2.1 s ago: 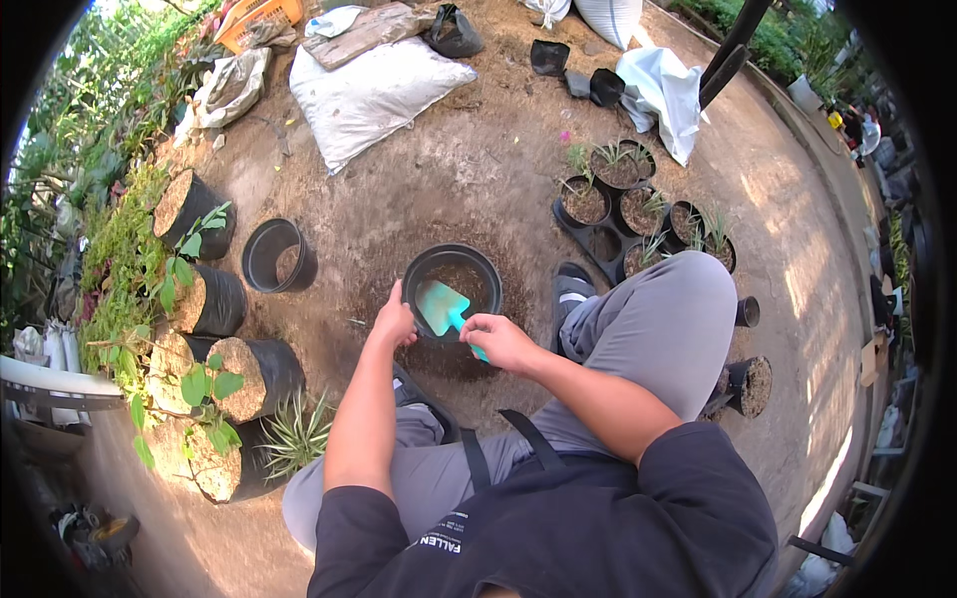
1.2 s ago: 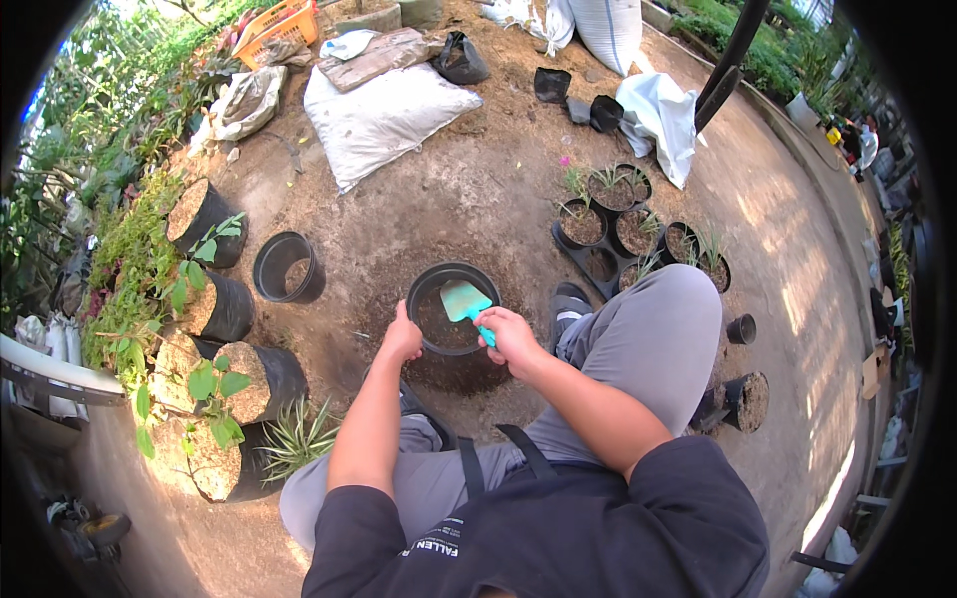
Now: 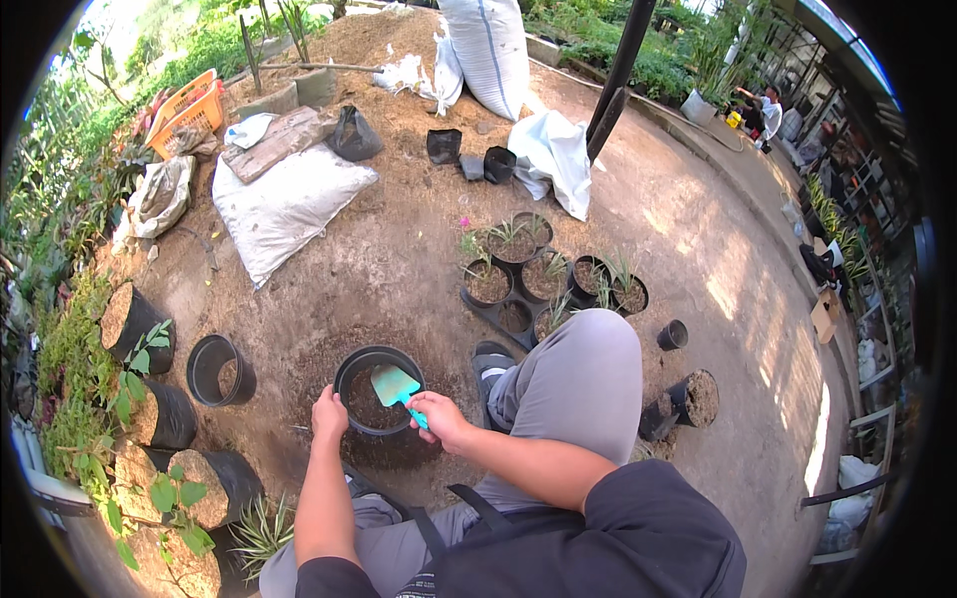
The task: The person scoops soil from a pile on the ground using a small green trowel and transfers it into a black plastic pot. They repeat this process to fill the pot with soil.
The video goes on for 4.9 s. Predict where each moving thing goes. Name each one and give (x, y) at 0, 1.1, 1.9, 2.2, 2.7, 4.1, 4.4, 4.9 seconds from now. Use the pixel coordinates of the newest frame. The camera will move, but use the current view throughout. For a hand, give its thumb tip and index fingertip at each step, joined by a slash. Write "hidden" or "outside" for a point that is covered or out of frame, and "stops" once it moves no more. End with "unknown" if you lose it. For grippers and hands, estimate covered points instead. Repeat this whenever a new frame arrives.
left hand: (337, 394)/(329, 384) (340, 410)/(326, 398) (348, 409)/(320, 391) (351, 413)/(336, 403) (350, 419)/(337, 409) (344, 418)/(331, 400) (346, 416)/(326, 399) (355, 417)/(325, 402)

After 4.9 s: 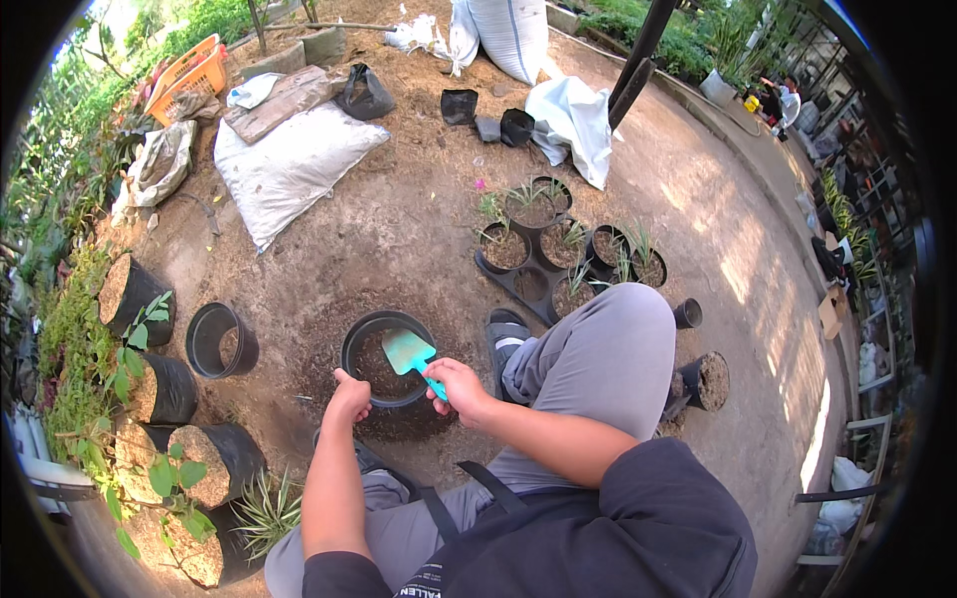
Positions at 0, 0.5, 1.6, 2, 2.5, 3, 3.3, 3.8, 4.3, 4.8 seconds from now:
small green trowel: (414, 360) (409, 361) (402, 363) (405, 364) (395, 369) (407, 360) stops
left hand: (363, 387)/(331, 372) (366, 389)/(337, 377) (367, 371)/(339, 371) (355, 370)/(352, 370) (362, 387)/(358, 380) (364, 389)/(358, 386) (360, 388)/(357, 389) (355, 383)/(342, 370) (368, 395)/(360, 393) (347, 383)/(342, 379)
right hand: (428, 371)/(424, 374) (409, 395)/(416, 376) (410, 397)/(414, 382) (409, 399)/(412, 383) (405, 396)/(404, 383) (417, 388)/(417, 377) stops

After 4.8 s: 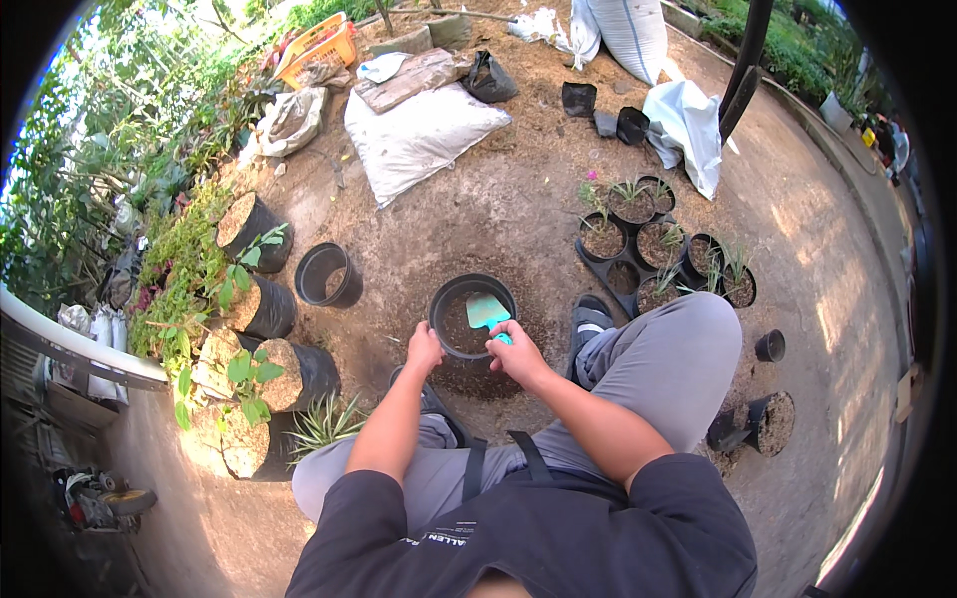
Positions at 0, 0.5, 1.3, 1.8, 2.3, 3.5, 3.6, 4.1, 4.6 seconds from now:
left hand: (433, 331)/(430, 328) (449, 343)/(438, 342) (427, 330)/(419, 324) (445, 345)/(439, 340) (449, 345)/(446, 344) (458, 344)/(449, 340) (459, 342)/(450, 338) (449, 334)/(444, 334) (449, 345)/(439, 328)
right hand: (486, 343)/(492, 335) (489, 337)/(491, 336) (477, 339)/(482, 337) (478, 340)/(482, 337) (488, 336)/(489, 332) (489, 339)/(491, 335) (495, 334)/(497, 331) (497, 325)/(500, 327) (485, 341)/(491, 336)

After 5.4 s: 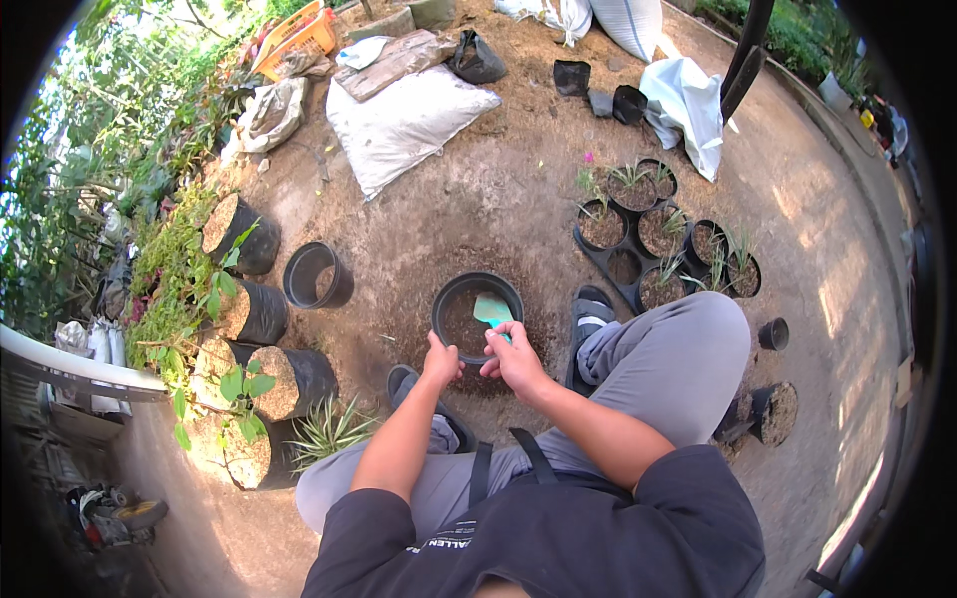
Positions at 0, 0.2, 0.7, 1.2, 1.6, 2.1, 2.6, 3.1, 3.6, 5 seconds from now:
small green trowel: (493, 314) (493, 317) (484, 317) (496, 319) (518, 290) (588, 204) (624, 188) (648, 176) (486, 200) (494, 252)
left hand: (451, 347)/(436, 334) (452, 345)/(437, 333) (458, 339)/(436, 326) (460, 341)/(439, 326) (455, 333)/(445, 332) (309, 260)/(300, 249) (320, 435)/(303, 418) (334, 468)/(309, 448) (348, 460)/(321, 441) (344, 476)/(316, 461)
right hand: (489, 332)/(494, 333) (488, 333)/(492, 335) (483, 330)/(488, 332) (498, 322)/(501, 326) (544, 273)/(535, 278) (622, 253)/(614, 221) (635, 273)/(615, 226) (643, 271)/(636, 242) (516, 250)/(522, 247) (523, 256)/(530, 252)

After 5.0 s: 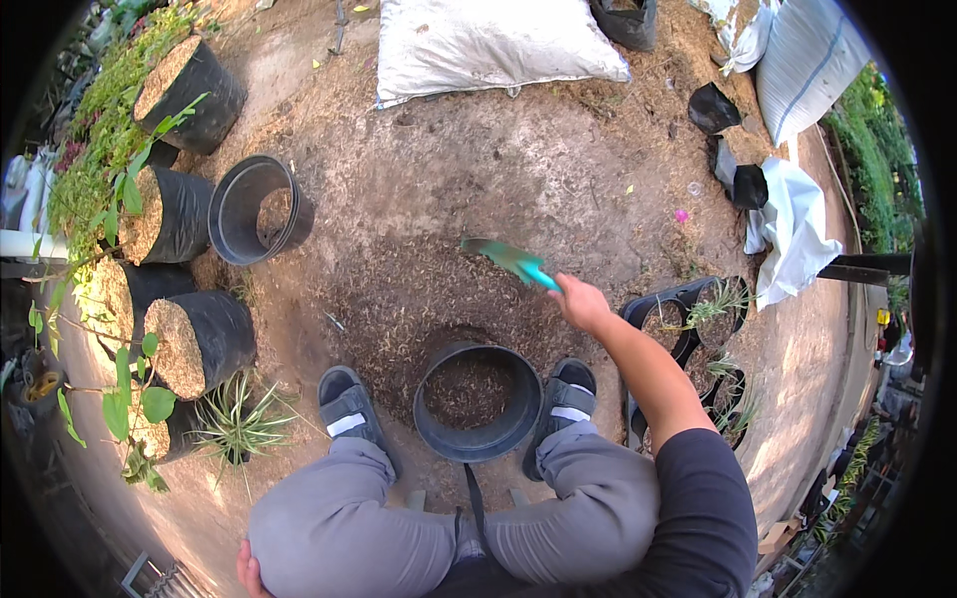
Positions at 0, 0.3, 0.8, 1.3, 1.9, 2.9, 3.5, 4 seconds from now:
small green trowel: (517, 263) (517, 274) (532, 299) (563, 319) (585, 422) (588, 419) (561, 436) (548, 429)
left hand: outside/(242, 554) outside/(244, 556) (284, 596)/(245, 546) (272, 555)/(244, 526) outside/(238, 569) (402, 503)/(393, 458) (399, 517)/(388, 466) (428, 566)/(428, 525)
right hand: (551, 292)/(560, 289) (548, 309)/(558, 308) (551, 333)/(559, 332) (588, 360)/(591, 363) (631, 447)/(638, 445) (626, 442)/(634, 441) (604, 454)/(619, 451) (583, 436)/(602, 438)

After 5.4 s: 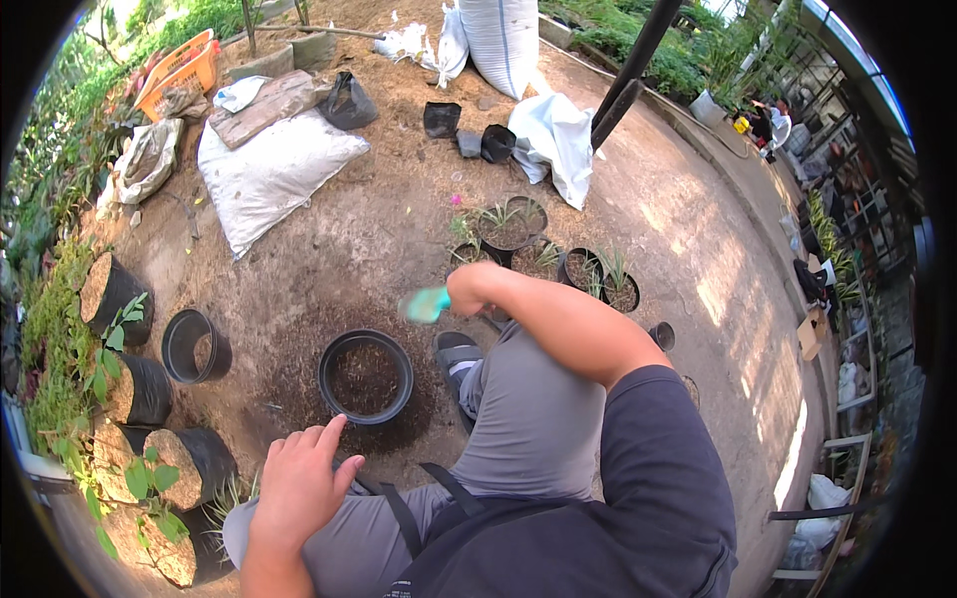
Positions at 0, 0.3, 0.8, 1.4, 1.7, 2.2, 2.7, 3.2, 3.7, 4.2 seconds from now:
small green trowel: (428, 305) (415, 318) (420, 297) (425, 300) (401, 289) (278, 349) (268, 369) (276, 341) (287, 345) (294, 341)
left hand: (356, 465)/(337, 419) (337, 474)/(312, 426) (413, 533)/(397, 538) (396, 514)/(388, 529) (393, 512)/(388, 523) (402, 508)/(395, 515) (391, 501)/(387, 512) (380, 493)/(378, 507) (372, 491)/(370, 505) (369, 484)/(369, 501)
right hand: (460, 311)/(475, 311) (461, 314)/(460, 310) (453, 304)/(471, 292) (457, 303)/(474, 304) (435, 297)/(445, 303) (302, 315)/(290, 314) (286, 331)/(276, 339) (299, 308)/(289, 311) (305, 304)/(293, 311) (317, 304)/(305, 309)

